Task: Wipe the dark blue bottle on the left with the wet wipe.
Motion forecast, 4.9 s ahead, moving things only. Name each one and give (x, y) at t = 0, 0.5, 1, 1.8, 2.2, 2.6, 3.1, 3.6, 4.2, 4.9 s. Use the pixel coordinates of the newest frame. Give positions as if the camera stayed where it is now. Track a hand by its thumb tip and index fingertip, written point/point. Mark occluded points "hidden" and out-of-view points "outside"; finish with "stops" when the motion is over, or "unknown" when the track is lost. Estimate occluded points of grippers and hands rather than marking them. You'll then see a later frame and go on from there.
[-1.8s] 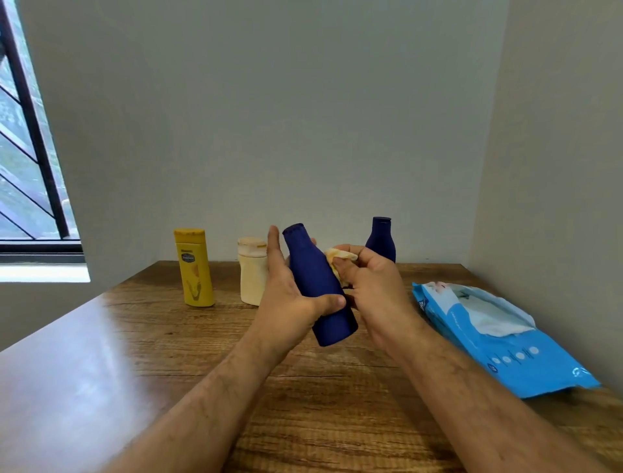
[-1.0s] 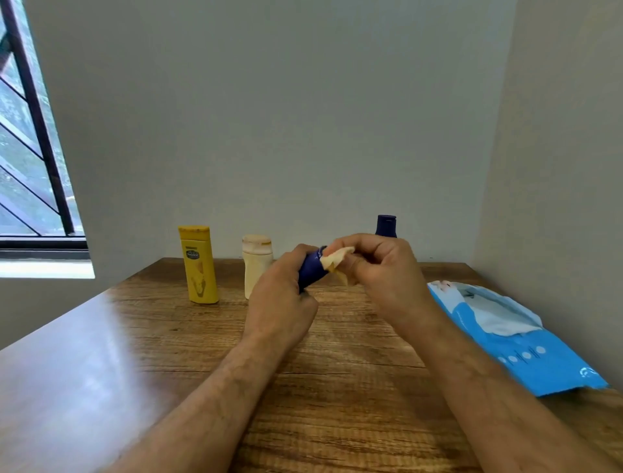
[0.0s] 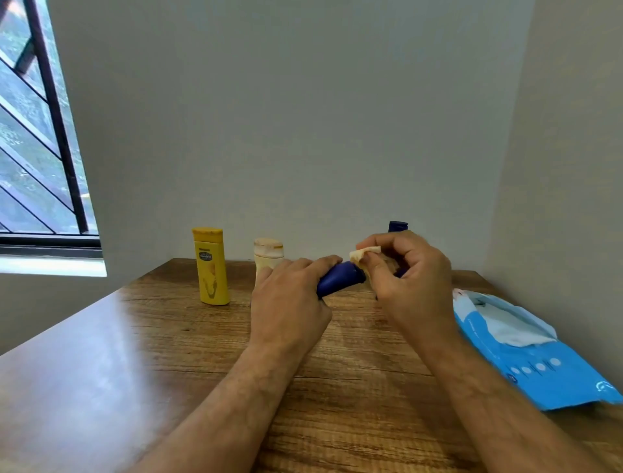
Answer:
dark blue bottle: (327, 283) (319, 280) (319, 278) (324, 311) (334, 303) (325, 282) (333, 292) (336, 295) (348, 299) (345, 281)
crumpled stained wet wipe: (362, 257) (346, 269) (369, 258) (356, 257) (355, 255) (343, 261) (365, 248) (359, 266) (373, 262) (365, 269)
left hand: (321, 289)/(335, 243) (311, 284)/(324, 237) (328, 300)/(328, 259) (331, 252)/(354, 285) (354, 267)/(333, 256) (352, 291)/(315, 250) (367, 293)/(344, 254) (319, 254)/(345, 255) (348, 278)/(347, 251) (354, 299)/(317, 279)
right hand: (359, 253)/(360, 244) (344, 266)/(341, 258) (368, 247)/(367, 239) (356, 244)/(355, 237) (358, 245)/(356, 236) (350, 257)/(346, 240) (368, 245)/(363, 234) (355, 253)/(354, 250) (375, 245)/(375, 242) (368, 254)/(367, 251)

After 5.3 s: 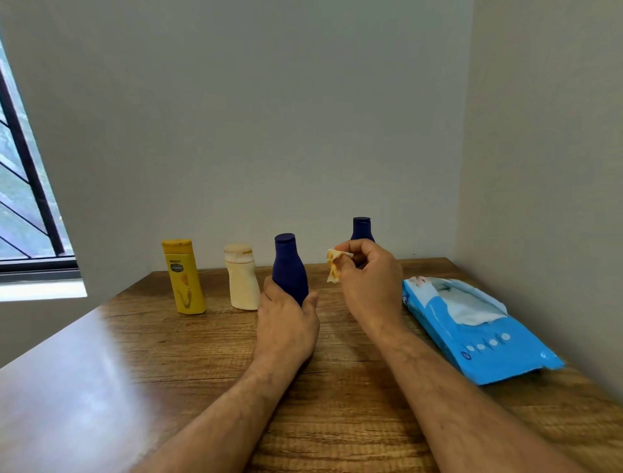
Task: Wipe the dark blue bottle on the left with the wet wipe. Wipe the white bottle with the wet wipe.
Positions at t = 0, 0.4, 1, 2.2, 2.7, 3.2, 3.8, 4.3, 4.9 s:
dark blue bottle: (290, 276) (311, 268) (314, 261) (285, 239) stops
white bottle: (242, 278) (242, 278) (242, 278) (242, 273) (254, 260) (285, 264) (304, 280) (294, 271) (312, 279)
crumpled stained wet wipe: (335, 263) (344, 257) (342, 259) (328, 270) (319, 273) (302, 284) (311, 263) (293, 287) (312, 258)
left hand: (315, 291)/(274, 272) (330, 288)/(293, 276) (329, 282)/(295, 270) (269, 274)/(213, 279) (277, 258)/(249, 260) (269, 252)/(301, 253) (289, 264)/(318, 267) (280, 263)/(310, 263) (292, 262)/(323, 269)
right hand: (337, 248)/(337, 244) (348, 241)/(348, 237) (344, 244)/(345, 241) (328, 254)/(329, 251) (320, 256)/(321, 256) (303, 277)/(297, 267) (312, 259)/(312, 244) (297, 281)/(289, 270) (317, 255)/(315, 242)

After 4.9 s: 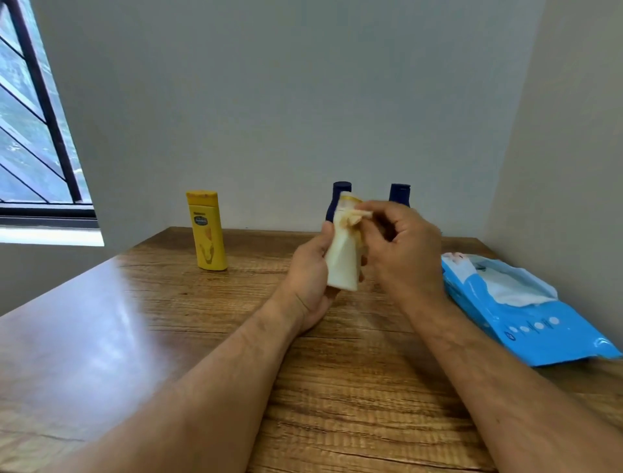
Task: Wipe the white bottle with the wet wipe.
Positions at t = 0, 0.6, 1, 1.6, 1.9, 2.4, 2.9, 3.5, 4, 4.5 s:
white bottle: (345, 244) (343, 242) (332, 232) (346, 243) (326, 234) (339, 246) (339, 246) (339, 244) (344, 235) (351, 238)
crumpled stained wet wipe: (352, 218) (353, 224) (343, 239) (363, 218) (335, 251) (348, 236) (339, 225) (346, 223) (375, 209) (354, 214)
left hand: (326, 223)/(358, 234) (316, 215)/(355, 226) (313, 210)/(337, 223) (333, 225)/(351, 236) (319, 212)/(331, 216) (343, 223)/(332, 203) (357, 239)/(360, 219) (361, 234)/(355, 209) (378, 235)/(346, 206) (372, 240)/(351, 181)
right hand: (358, 216)/(356, 202) (356, 222)/(351, 211) (348, 233)/(339, 223) (366, 210)/(360, 201) (338, 242)/(327, 238) (355, 228)/(347, 220) (349, 221)/(341, 206) (356, 219)/(347, 205) (377, 203)/(373, 195) (360, 214)/(357, 197)

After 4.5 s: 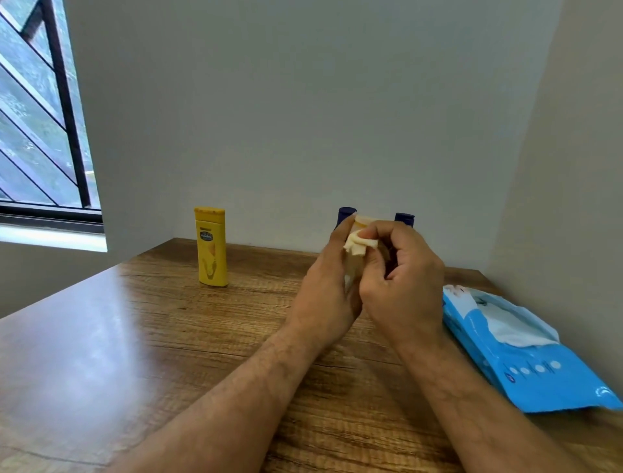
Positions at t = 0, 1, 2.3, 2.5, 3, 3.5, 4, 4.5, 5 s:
white bottle: (353, 265) (344, 261) (327, 264) (328, 266) (333, 268) (323, 262) (323, 262) (332, 268) (333, 256)
crumpled stained wet wipe: (358, 244) (348, 249) (358, 251) (356, 248) (359, 250) (345, 264) (343, 260) (353, 249) (354, 255)
left hand: (375, 270)/(357, 210) (360, 269)/(344, 216) (330, 276)/(339, 243) (335, 276)/(341, 243) (335, 278)/(343, 245) (325, 276)/(333, 241) (325, 274)/(333, 243) (339, 278)/(342, 248) (336, 235)/(340, 243)
right hand: (364, 244)/(362, 227) (353, 250)/(348, 231) (357, 246)/(353, 235) (362, 245)/(358, 232) (363, 246)/(357, 234) (348, 261)/(341, 246) (349, 258)/(340, 245) (361, 247)/(352, 235) (356, 247)/(350, 242)

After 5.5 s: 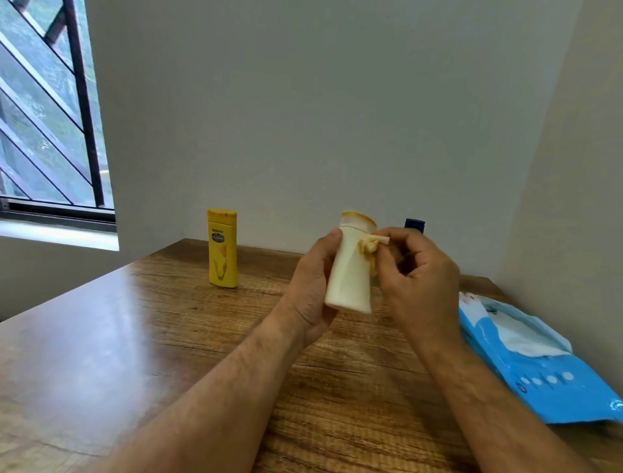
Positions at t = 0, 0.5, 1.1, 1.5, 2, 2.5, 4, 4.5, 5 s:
white bottle: (351, 263) (358, 271) (328, 255) (318, 256) (323, 253) (323, 250) (330, 252) (346, 268) (354, 263)
crumpled stained wet wipe: (371, 246) (377, 242) (350, 257) (333, 270) (344, 270) (347, 263) (334, 273) (345, 265) (372, 252)
left hand: (340, 231)/(371, 243) (344, 233)/(364, 244) (311, 238)/(331, 249) (303, 237)/(320, 252) (299, 235)/(316, 241) (303, 234)/(323, 239) (316, 226)/(350, 236) (338, 235)/(369, 254) (331, 231)/(363, 247)
right hand: (376, 242)/(376, 231) (382, 235)/(381, 227) (357, 255)/(355, 243) (337, 269)/(333, 253) (356, 265)/(342, 254) (344, 264)/(347, 246) (336, 270)/(334, 258) (345, 265)/(345, 258) (364, 252)/(374, 247)

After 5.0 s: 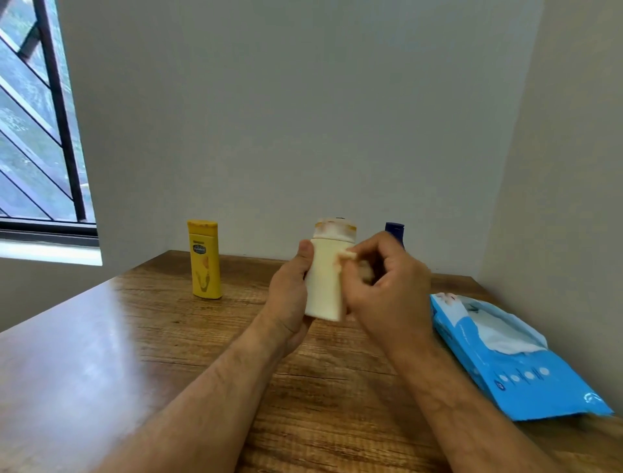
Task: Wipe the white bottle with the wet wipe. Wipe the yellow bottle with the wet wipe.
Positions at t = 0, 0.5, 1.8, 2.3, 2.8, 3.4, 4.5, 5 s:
white bottle: (328, 270) (315, 282) (276, 265) stops
yellow bottle: (204, 259) (204, 259) (204, 259) (204, 259) (204, 259) (218, 227) (334, 270) (325, 265)
crumpled stained wet wipe: (348, 258) (339, 260) (327, 285) (326, 287) (333, 284) (330, 281) (354, 250) (346, 261)
left hand: (308, 238)/(342, 252) (329, 244)/(353, 266) (293, 277)/(257, 254) (295, 285)/(257, 270) (244, 249)/(192, 230) (249, 233)/(211, 226) (326, 249)/(357, 266) (318, 247)/(351, 262)
right hand: (340, 259)/(349, 253) (339, 257)/(339, 253) (323, 284)/(324, 275) (323, 284)/(323, 277) (328, 283)/(330, 275) (327, 279)/(327, 272) (353, 249)/(354, 238) (353, 257)/(342, 246)

